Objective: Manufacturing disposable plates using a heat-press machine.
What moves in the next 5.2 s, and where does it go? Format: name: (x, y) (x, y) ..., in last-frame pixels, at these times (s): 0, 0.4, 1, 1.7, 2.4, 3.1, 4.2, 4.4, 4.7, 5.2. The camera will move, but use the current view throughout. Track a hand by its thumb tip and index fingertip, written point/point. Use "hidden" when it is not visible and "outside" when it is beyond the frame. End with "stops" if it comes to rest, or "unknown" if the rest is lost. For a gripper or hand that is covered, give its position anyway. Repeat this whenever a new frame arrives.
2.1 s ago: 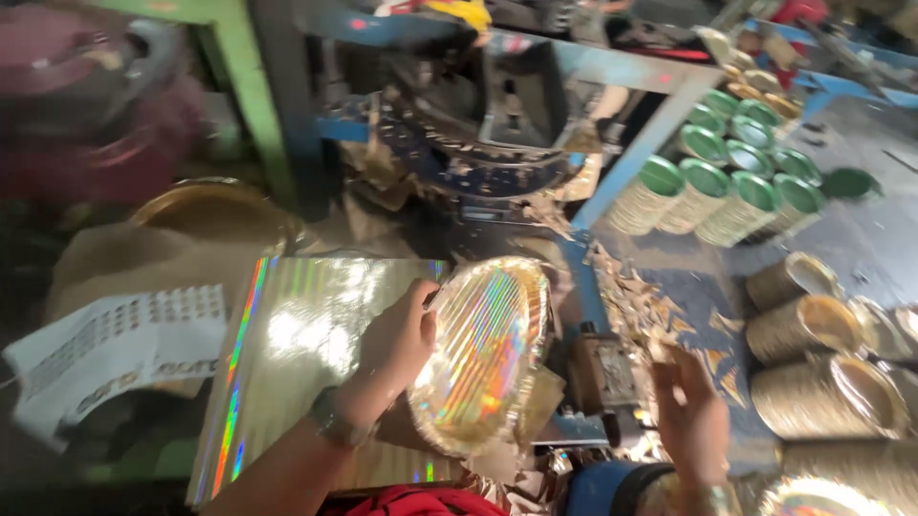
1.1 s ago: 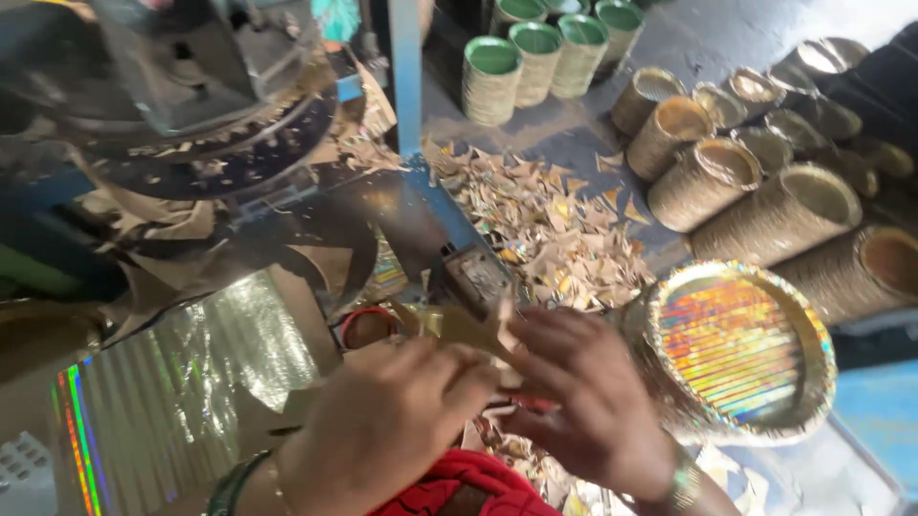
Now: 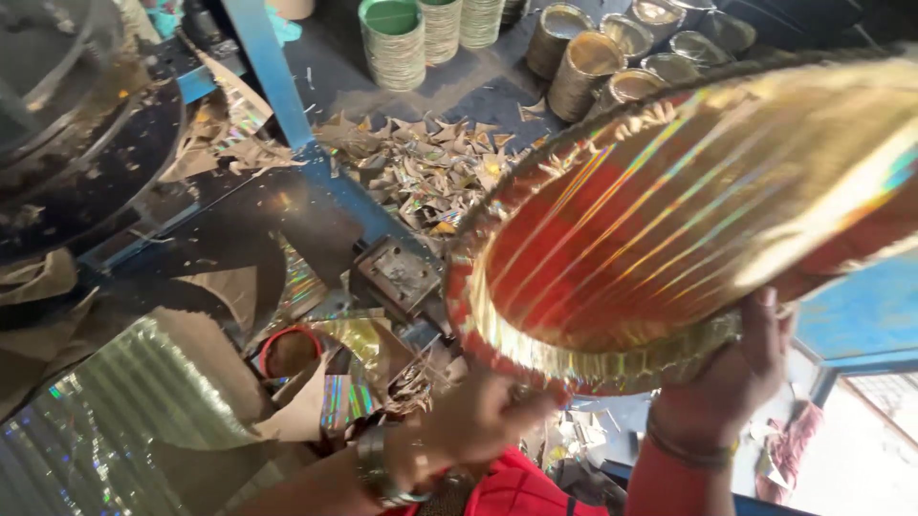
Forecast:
gold holographic paper plate: (688, 229) (719, 259) (660, 267) (427, 352) stops
gold holographic foil sheets: (115, 430) (115, 430) (115, 430) (115, 430) outside outside outside outside outside (79, 508)
left hand: (542, 398)/(548, 397) (559, 440)/(573, 376) (357, 378)/(363, 346) (78, 387)/(51, 371) (61, 398)/(38, 385) (30, 420)/outside outside (8, 438)/outside (23, 438)/(6, 443) (24, 433)/(8, 421)
right hand: (779, 297)/(783, 260) (772, 316)/(779, 307) (612, 340)/(621, 320) (351, 397)/(340, 355) (281, 494)/(277, 471) (233, 364)/(241, 343) (79, 407)/(60, 401) (108, 376)/(89, 369) (127, 394)/(109, 389) (132, 367)/(113, 358)

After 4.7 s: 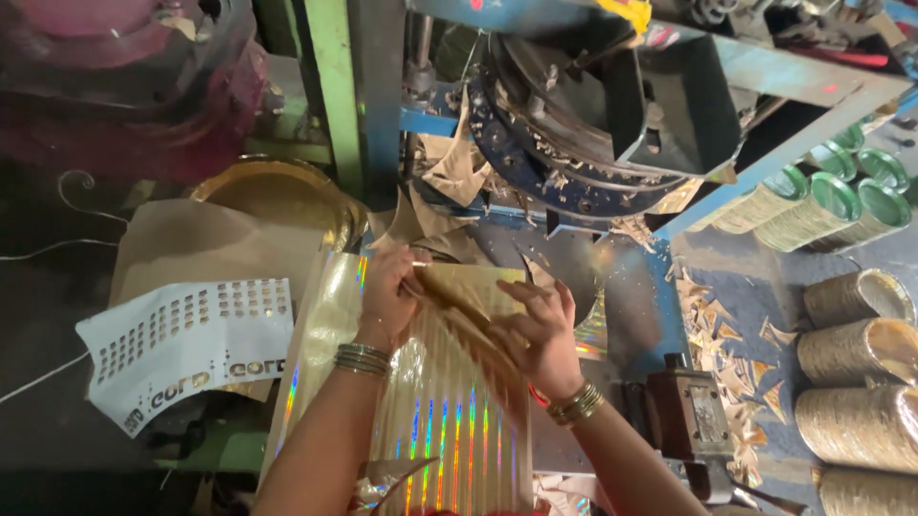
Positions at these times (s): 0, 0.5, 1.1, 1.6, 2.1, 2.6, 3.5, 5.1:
gold holographic paper plate: hidden hidden hidden hidden hidden hidden (602, 187) (575, 156)
gold holographic foil sheets: (409, 373) (415, 367) (414, 365) (407, 370) (401, 356) (393, 361) (417, 373) hidden
left hand: (414, 285)/(414, 283) (409, 279)/(416, 268) (416, 277)/(421, 268) (418, 286)/(430, 269) (425, 282)/(434, 261) (425, 289)/(431, 268) (405, 306)/(416, 294) unknown
right hand: (503, 327)/(498, 314) (512, 309)/(508, 294) (498, 341)/(497, 326) (795, 456)/(795, 436) unknown

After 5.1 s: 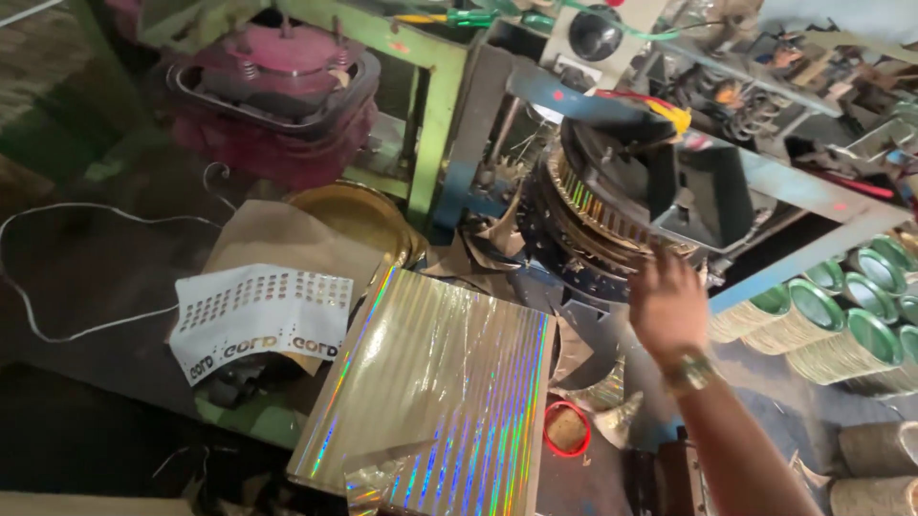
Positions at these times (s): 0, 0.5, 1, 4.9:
gold holographic paper plate: (610, 218) (592, 352) (598, 381) (835, 490)
right hand: (633, 280)/(645, 258) (552, 490)/(535, 472) (617, 486)/(609, 453) outside

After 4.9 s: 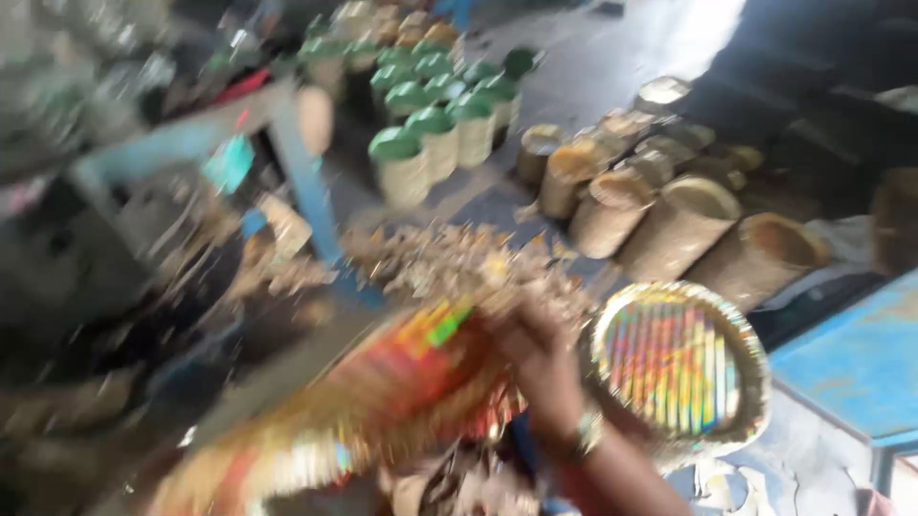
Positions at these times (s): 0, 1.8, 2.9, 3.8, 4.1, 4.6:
gold holographic paper plate: (359, 409) (574, 370) (450, 427) (449, 474) (414, 462) (446, 463)
right hand: (489, 329)/(477, 316) (694, 383)/(708, 354) (571, 394)/(574, 381) (517, 399)/(499, 401) (596, 343)/(591, 343) (535, 452)/(527, 430)

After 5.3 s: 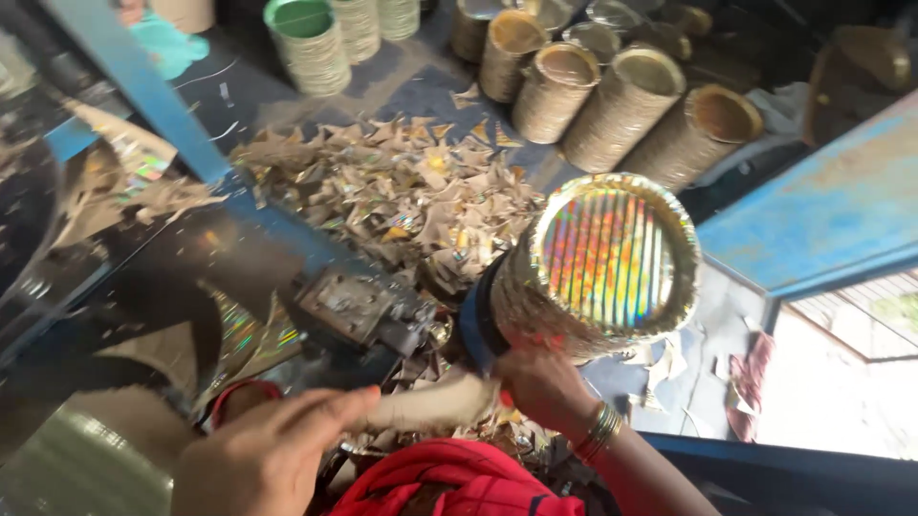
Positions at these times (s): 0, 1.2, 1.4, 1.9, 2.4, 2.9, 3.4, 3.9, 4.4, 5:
gold holographic paper plate: (423, 404) (606, 258) (612, 258) (606, 264) (592, 242) (540, 246) (540, 246) (540, 246) hidden hidden
gold holographic foil sheets: (86, 466) (86, 466) (86, 466) (86, 466) (86, 466) (86, 466) (86, 466) outside outside outside
bunch of triangular paper offcuts: (208, 348) (208, 348) (208, 348) (208, 348) (208, 348) (208, 348) (188, 304) (146, 352) stops
left hand: (332, 422)/(364, 383) (540, 237)/(539, 200) (556, 235)/(553, 192) (607, 357)/(625, 315) (207, 301)/(216, 267) outside outside outside outside outside
right hand: (511, 380)/(498, 373) (642, 301)/(661, 265) (646, 280)/(659, 250) (595, 224)/(600, 180) (549, 280)/(547, 277) (239, 350)/(210, 327) (207, 349)/(182, 327) (238, 431)/(245, 402) (78, 501)/(23, 478) outside

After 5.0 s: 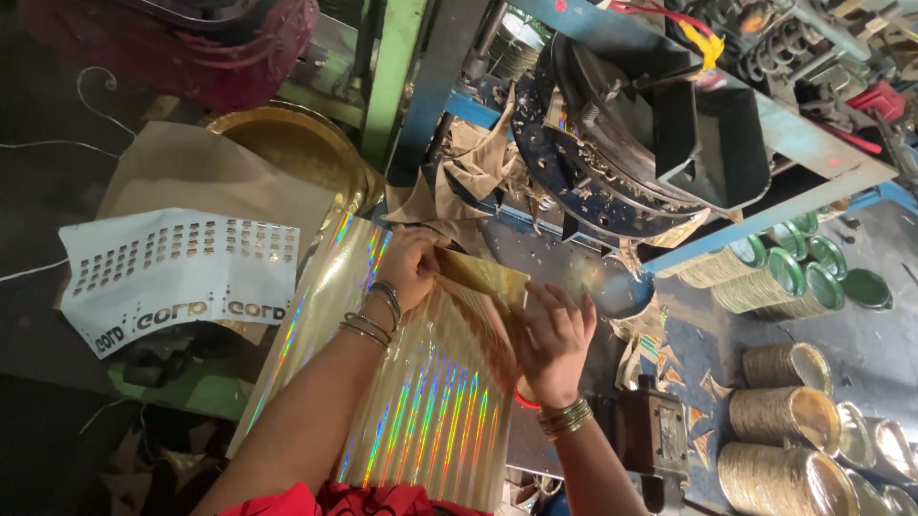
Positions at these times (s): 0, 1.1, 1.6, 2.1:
right hand: (516, 317)/(517, 308) (516, 307)/(515, 289) (506, 314)/(513, 302) (503, 315)/(508, 305)

